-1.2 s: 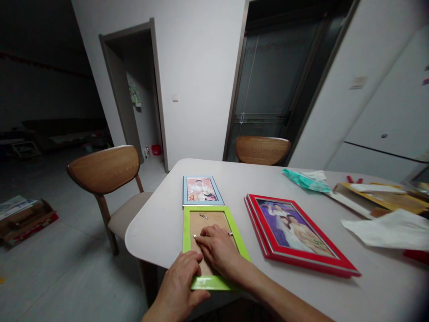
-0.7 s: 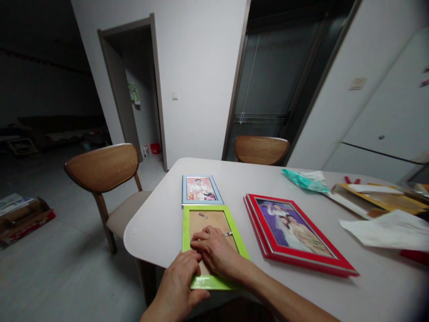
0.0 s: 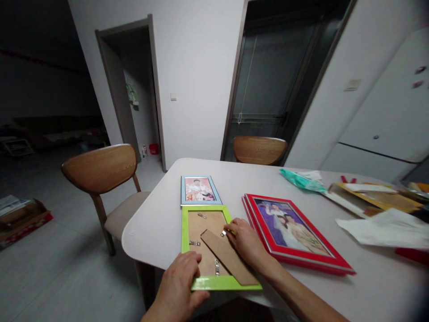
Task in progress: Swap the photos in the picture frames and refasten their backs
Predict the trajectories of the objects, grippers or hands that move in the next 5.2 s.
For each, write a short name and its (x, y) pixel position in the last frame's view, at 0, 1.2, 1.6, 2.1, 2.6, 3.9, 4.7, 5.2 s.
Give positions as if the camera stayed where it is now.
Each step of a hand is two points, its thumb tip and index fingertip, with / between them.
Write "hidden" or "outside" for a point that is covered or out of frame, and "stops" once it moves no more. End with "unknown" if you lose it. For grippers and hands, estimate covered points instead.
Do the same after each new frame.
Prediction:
green picture frame: (212, 245) (211, 248) (212, 249) (222, 228) (290, 221) (292, 225) stops
light blue picture frame: (199, 190) (199, 190) (199, 190) (199, 190) (199, 190) (207, 244) (205, 234) (205, 235)
pink portrait photo with cream back: (199, 189) (199, 189) (199, 189) (199, 189) (199, 189) (207, 241) hidden hidden
left hand: (203, 297)/(204, 275) (203, 302)/(206, 270) (210, 308)/(211, 279) (226, 275)/(218, 260) (266, 249)/(248, 222) (222, 287)/(224, 266) (188, 267)/(181, 244) (195, 274)/(198, 265)
right hand: (228, 231)/(223, 234) (203, 214)/(205, 216) (207, 210)/(209, 214) unknown

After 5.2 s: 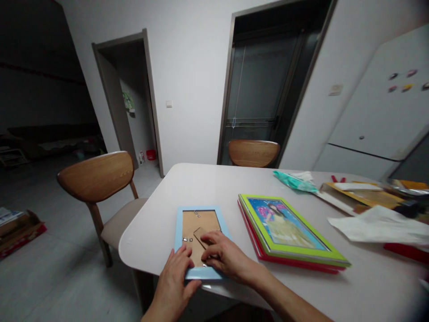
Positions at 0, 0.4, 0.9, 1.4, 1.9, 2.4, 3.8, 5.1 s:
light blue picture frame: (202, 240) (200, 240) (201, 241) (202, 241) (202, 242) (203, 242) (207, 239) (211, 247)
brown backing board with stand: (202, 238) (197, 239) (199, 237) (199, 239) (199, 241) (203, 240) (155, 240) (140, 244)
pink portrait photo with cream back: hidden hidden hidden hidden hidden hidden (207, 238) (176, 246)
left hand: (193, 280)/(196, 270) (193, 281)/(195, 271) (194, 282)/(195, 270) (193, 282)/(195, 267) (194, 283)/(195, 268) (195, 282)/(196, 267) (143, 241)/(142, 234) (157, 265)/(153, 250)
right hand: (207, 262)/(201, 263) (200, 251)/(197, 253) (186, 235)/(186, 236) (197, 216)/(195, 215) (219, 230)/(213, 227) (218, 233)/(213, 229) (229, 235)/(226, 221) (233, 239)/(231, 225)

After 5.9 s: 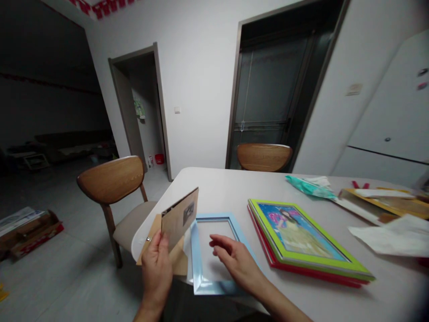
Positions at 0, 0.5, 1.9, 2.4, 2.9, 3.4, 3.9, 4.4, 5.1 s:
brown backing board with stand: (161, 243) (161, 243) (162, 241) (195, 241) (215, 242) (212, 242) (212, 241) (213, 240) (210, 239)
pink portrait photo with cream back: (180, 218) (230, 243) (222, 248) (222, 248) hidden hidden hidden hidden hidden
left hand: (169, 237)/(171, 229) (204, 263)/(200, 245) (148, 269)/(152, 253) (194, 272)/(197, 254) (212, 281)/(214, 269) (212, 292)/(214, 276) (210, 292)/(211, 271) (211, 290)/(209, 260) (209, 295)/(210, 264)
right hand: (215, 245)/(209, 235) (241, 230)/(237, 218) (165, 273)/(170, 252) (227, 264)/(215, 251) (239, 269)/(227, 256) (225, 277)/(216, 277) (232, 251)/(223, 242) (231, 236)/(231, 245) (201, 249)/(197, 251)

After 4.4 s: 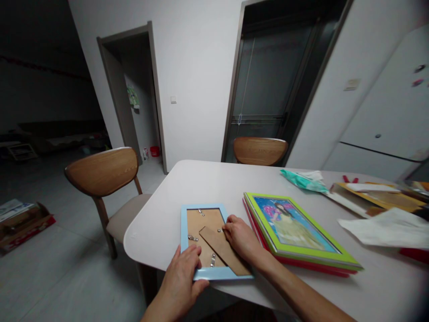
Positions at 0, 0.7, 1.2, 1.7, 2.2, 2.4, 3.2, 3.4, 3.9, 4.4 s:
green picture frame: (293, 226) (293, 226) (293, 226) (293, 226) (293, 226) (293, 226) (293, 226) (293, 226) (293, 226) (253, 236)
light blue picture frame: (209, 239) (208, 242) (208, 242) (208, 244) (208, 245) (208, 244) (228, 225) (264, 217) (298, 217) (259, 205)
red picture frames: (305, 267) (305, 267) (305, 267) (305, 267) (305, 267) (305, 267) (305, 267) (305, 267) (305, 267) (261, 242)
brown backing board with stand: (208, 237) (208, 236) (208, 237) (207, 242) (207, 243) (207, 243) (212, 202) hidden hidden hidden
pink portrait photo with cream back: hidden hidden hidden hidden hidden hidden hidden (262, 215) (297, 215) (257, 205)
left hand: (204, 283)/(203, 253) (203, 288)/(204, 257) (204, 288)/(206, 266) (203, 291)/(204, 258) (203, 292)/(205, 261) (203, 293)/(205, 261) (213, 248)/(199, 226) (235, 228)/(215, 202) (281, 236)/(270, 217) (234, 235)/(222, 211)
right hand: (226, 230)/(225, 238) (195, 242)/(191, 245) (191, 237)/(191, 240) (198, 223)/(199, 228) (200, 214)/(201, 215) (199, 212)/(200, 212) (222, 226)/(210, 214) (276, 210)/(269, 198) (318, 214)/(306, 207) (279, 218)/(269, 209)

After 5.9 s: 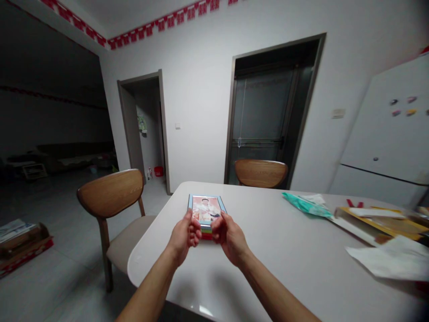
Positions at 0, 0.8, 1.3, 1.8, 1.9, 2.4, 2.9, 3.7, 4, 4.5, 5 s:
green picture frame: (206, 228) (206, 212) stops
light blue picture frame: (206, 210) (207, 210) (219, 247) (219, 286) (218, 285) (215, 287) (215, 282) stops
brown backing board with stand: hidden hidden hidden (219, 282) (218, 280) (216, 281) (214, 277) stops
pink portrait photo with cream back: (206, 209) (206, 209) (221, 246) hidden hidden hidden hidden hidden hidden hidden hidden
left hand: (196, 207)/(203, 223) (198, 225)/(202, 238) (213, 266)/(211, 252) outside outside/(241, 321) (194, 289)/(188, 262) (196, 285)/(188, 258) (194, 282)/(190, 258) (192, 282)/(190, 259) stops
right hand: (220, 209)/(215, 223) (211, 229)/(208, 221) (244, 223)/(240, 213) (239, 263)/(241, 244) (239, 263)/(236, 243) (239, 275)/(230, 256) (234, 264)/(226, 255) (209, 248)/(203, 242) (197, 273)/(194, 265) (210, 286)/(200, 277) (217, 293)/(212, 277)

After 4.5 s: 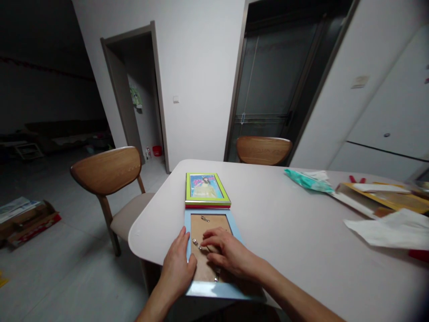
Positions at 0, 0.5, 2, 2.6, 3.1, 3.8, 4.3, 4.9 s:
light blue picture frame: (214, 249) (215, 251) (229, 255) (227, 252) (233, 246) (238, 251) stops
brown backing board with stand: (214, 247) (216, 249) (173, 246) (164, 247) stops
pink portrait photo with cream back: hidden hidden (227, 247) (228, 252) (210, 224) (207, 250) (200, 224) (240, 242)
left hand: (190, 255)/(190, 233) (192, 256)/(191, 234) (175, 253)/(174, 235) (228, 296)/(217, 253) (208, 260)/(204, 228) (189, 274)/(185, 254) (186, 253)/(191, 234) (210, 261)/(202, 239)
right hand: (210, 258)/(200, 250) (217, 264)/(212, 250) (242, 239)/(239, 226) (248, 239)/(245, 219) (248, 229)/(247, 209) (256, 237)/(254, 228) (244, 238)/(236, 231) (253, 228)/(242, 217)

